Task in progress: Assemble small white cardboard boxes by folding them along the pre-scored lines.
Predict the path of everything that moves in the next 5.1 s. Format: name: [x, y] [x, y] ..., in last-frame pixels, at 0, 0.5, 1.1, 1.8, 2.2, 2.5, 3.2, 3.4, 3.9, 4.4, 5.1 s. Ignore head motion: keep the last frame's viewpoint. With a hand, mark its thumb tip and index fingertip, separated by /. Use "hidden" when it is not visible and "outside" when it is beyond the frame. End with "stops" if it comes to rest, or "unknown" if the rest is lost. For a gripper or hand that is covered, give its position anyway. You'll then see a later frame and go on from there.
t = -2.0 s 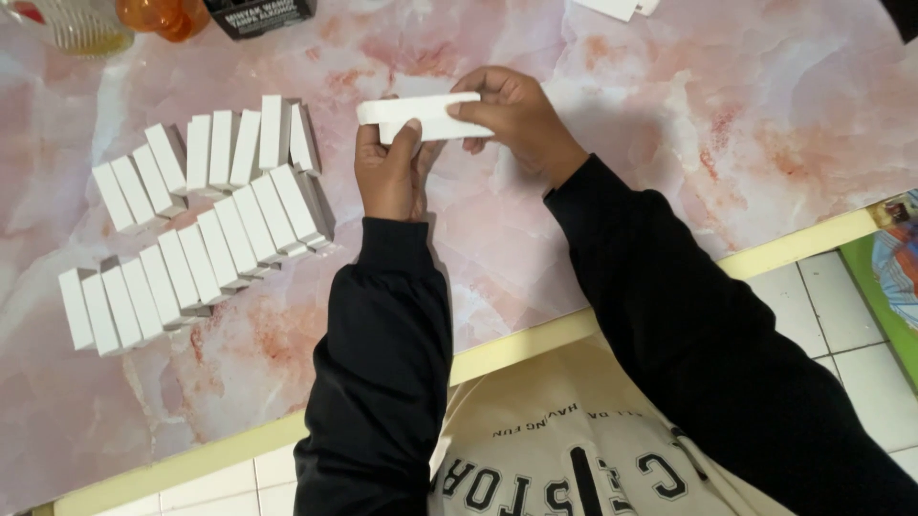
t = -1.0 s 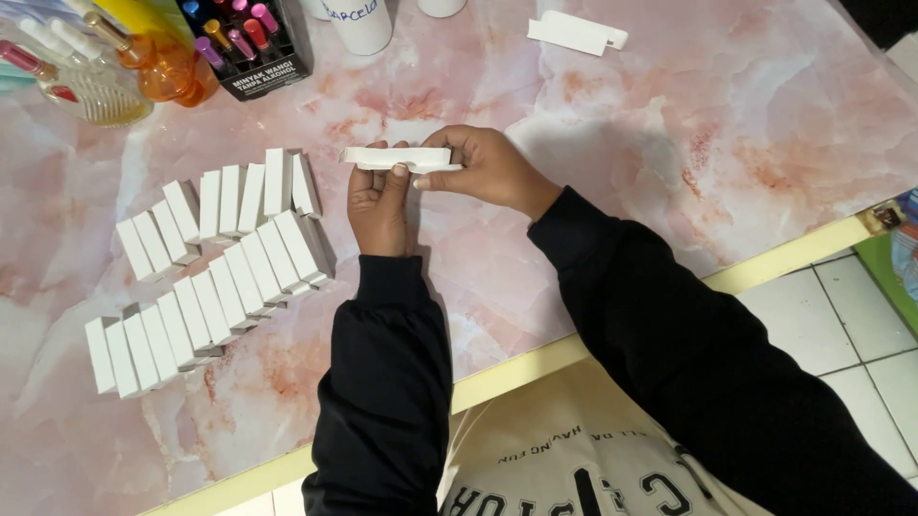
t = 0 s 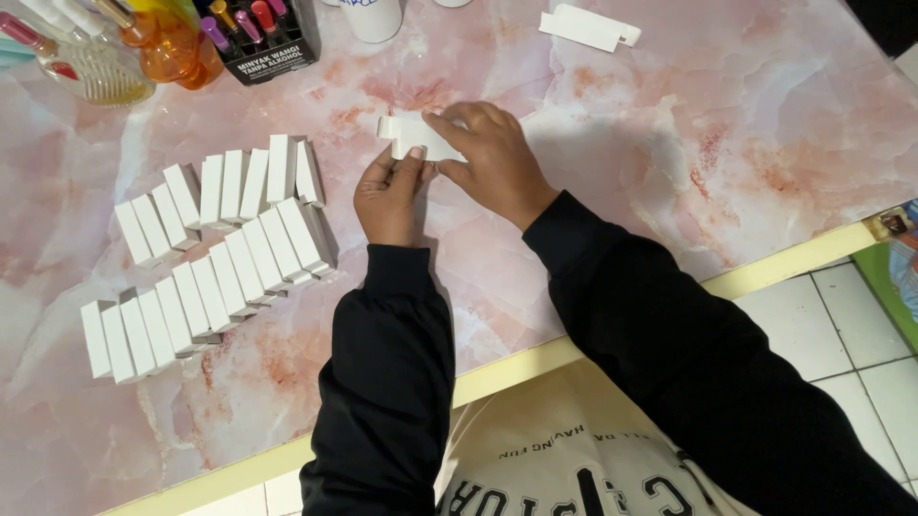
white cardboard box blank: [426, 138] [429, 142] [431, 144] [413, 146] [421, 140] [424, 137] [513, 45] [503, 36] [424, 124] [412, 153] [424, 155]
left hand: [418, 148]/[406, 138] [427, 156]/[408, 140] [434, 156]/[413, 136] [396, 148]/[387, 139] [389, 149]/[388, 143] [394, 148]/[399, 148] [381, 153]/[397, 140] [379, 155]/[405, 138] [409, 159]/[394, 134] [409, 155]/[382, 141] [422, 157]/[390, 135]
right hand: [441, 163]/[423, 118] [431, 175]/[427, 131] [437, 168]/[430, 150] [441, 149]/[441, 136] [449, 134]/[452, 140] [452, 113]/[453, 133] [551, 60]/[540, 76] [534, 65]/[526, 70] [452, 136]/[454, 125] [433, 190]/[429, 152] [437, 182]/[435, 146]

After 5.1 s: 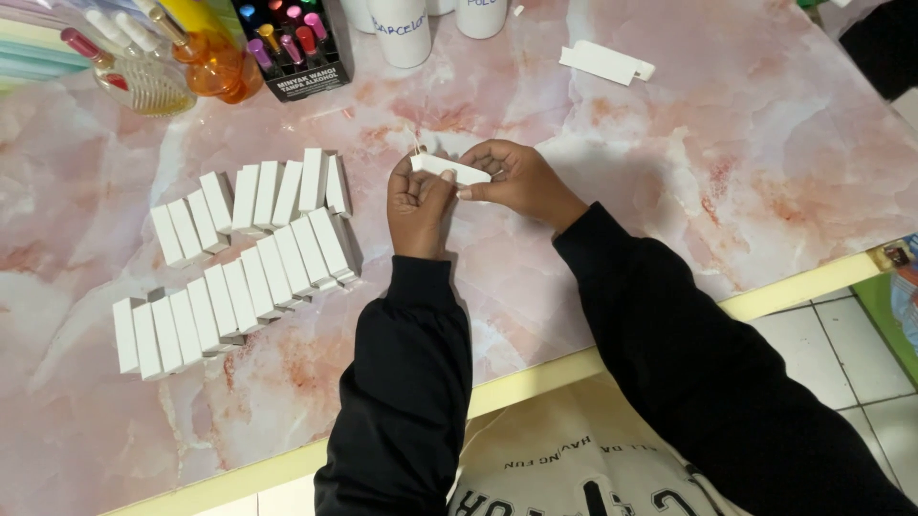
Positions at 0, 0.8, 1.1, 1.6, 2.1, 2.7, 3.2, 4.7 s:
white cardboard box blank: [449, 169] [457, 171] [459, 172] [458, 173] [461, 178] [467, 176] [459, 167] [446, 180]
left hand: [447, 171]/[417, 150] [421, 173]/[413, 155] [428, 174]/[420, 156] [423, 173]/[417, 161] [422, 172]/[421, 163] [449, 175]/[434, 162] [431, 166]/[423, 154] [441, 173]/[429, 160]
right hand: [461, 196]/[460, 161] [468, 196]/[463, 160] [471, 195]/[466, 160] [474, 192]/[468, 162] [466, 201]/[461, 167] [469, 180]/[473, 172] [483, 158]/[483, 150] [461, 182]/[464, 175]

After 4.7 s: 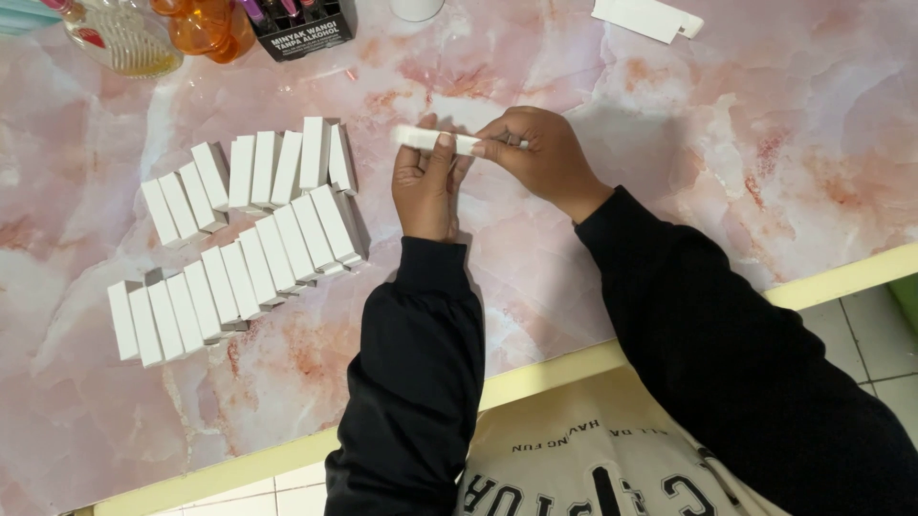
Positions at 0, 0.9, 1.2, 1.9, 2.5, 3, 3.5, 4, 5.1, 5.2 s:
white cardboard box blank: [453, 142] [456, 127] [475, 131] [462, 133] [473, 128] [474, 131] [479, 134] [470, 134] [481, 119] [481, 121]
left hand: [447, 134]/[434, 119] [435, 138]/[417, 119] [457, 149]/[449, 120] [425, 139]/[430, 149] [419, 147]/[413, 135] [424, 142]/[432, 127] [438, 144]/[434, 137] [419, 144]/[418, 139] [431, 150]/[423, 134] [437, 151]/[425, 133]
right hand: [470, 144]/[473, 136] [475, 151]/[476, 118] [499, 109]/[497, 90] [503, 112]/[495, 95] [501, 119]/[498, 103] [502, 117]/[498, 104] [496, 123]/[491, 110] [506, 115]/[502, 111] [512, 104]/[513, 99] [511, 106]/[510, 98]

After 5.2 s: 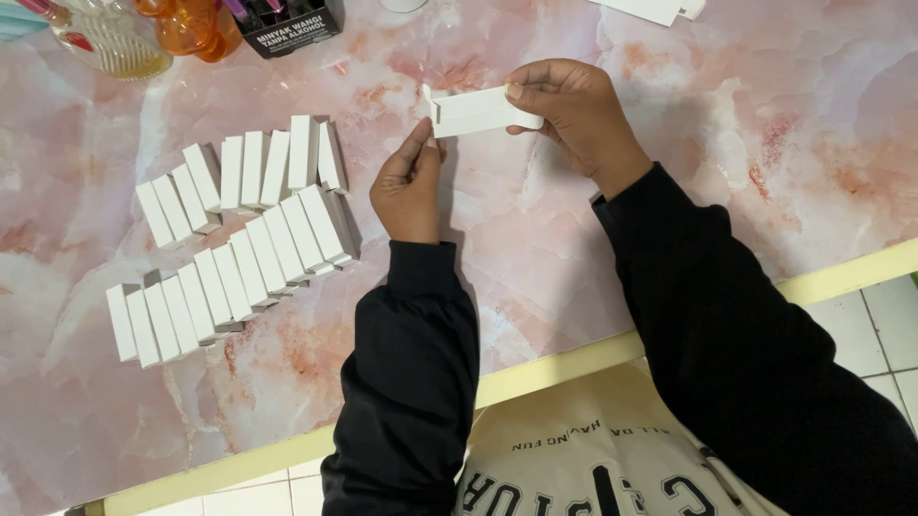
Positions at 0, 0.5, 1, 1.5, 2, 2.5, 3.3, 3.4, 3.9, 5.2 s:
white cardboard box blank: [476, 110] [446, 109] [459, 112] [457, 130] [469, 117] [457, 122] [432, 130] [459, 132] [467, 143] [454, 150]
left hand: [432, 143]/[420, 124] [414, 136]/[408, 134] [431, 139]/[422, 133] [382, 145]/[424, 115] [456, 148]/[445, 118] [426, 143]/[404, 119] [418, 138]/[400, 110] [447, 145]/[422, 109] [443, 146]/[424, 140] [440, 145]/[435, 142]
right hand: [507, 93]/[506, 85] [505, 95]/[488, 83] [480, 126]/[499, 76] [479, 135]/[499, 95] [480, 112]/[499, 82] [488, 113]/[490, 107] [476, 169]/[471, 65] [473, 157]/[469, 70] [474, 147]/[471, 117] [467, 148]/[479, 159]

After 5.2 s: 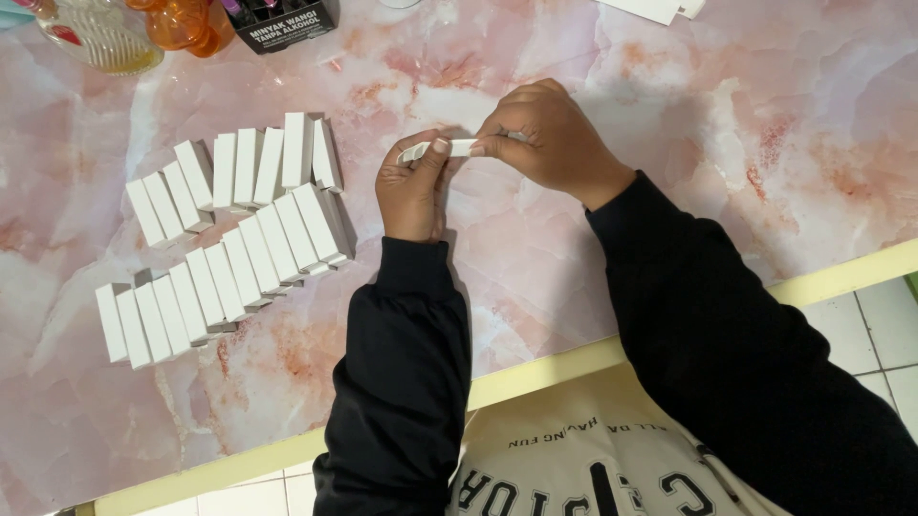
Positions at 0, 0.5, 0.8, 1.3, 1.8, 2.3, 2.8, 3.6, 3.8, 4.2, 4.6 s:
white cardboard box blank: [456, 146] [445, 123] [473, 125] [454, 124] [443, 121] [462, 128] [450, 127] [451, 129] [455, 122] [450, 122] [450, 129]
left hand: [442, 141]/[437, 137] [429, 134]/[394, 104] [457, 144]/[418, 98] [446, 138]/[409, 95] [422, 133]/[407, 134] [439, 138]/[425, 142] [439, 143]/[420, 118] [432, 136]/[410, 110] [436, 136]/[409, 107] [440, 136]/[414, 113] [449, 143]/[420, 103]
right hand: [470, 144]/[481, 155] [482, 124]/[477, 108] [495, 108]/[502, 123] [472, 151]/[471, 105] [480, 129]/[482, 107] [490, 124]/[488, 105] [477, 152]/[470, 104] [469, 133]/[470, 118] [485, 101]/[475, 92] [466, 147]/[463, 86] [468, 147]/[463, 117]

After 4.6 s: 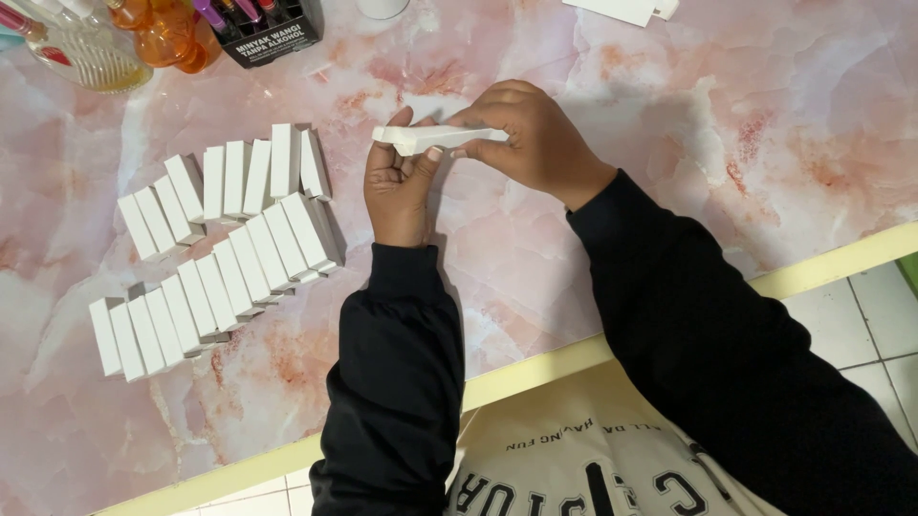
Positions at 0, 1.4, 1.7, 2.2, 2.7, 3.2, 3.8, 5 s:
white cardboard box blank: [438, 136] [429, 134] [440, 148] [427, 134] [445, 114] [422, 141] [423, 139] [446, 129]
left hand: [437, 150]/[407, 112] [403, 141]/[392, 116] [427, 141]/[415, 139] [388, 136]/[399, 131] [404, 139]/[402, 120] [410, 139]/[405, 112] [389, 139]/[398, 117] [421, 136]/[397, 124]
right hand: [455, 153]/[449, 124] [456, 167]/[451, 122] [459, 147]/[452, 123] [468, 122]/[462, 112] [479, 99]/[483, 88] [458, 145]/[452, 135] [457, 143]/[452, 112] [468, 120]/[469, 96]

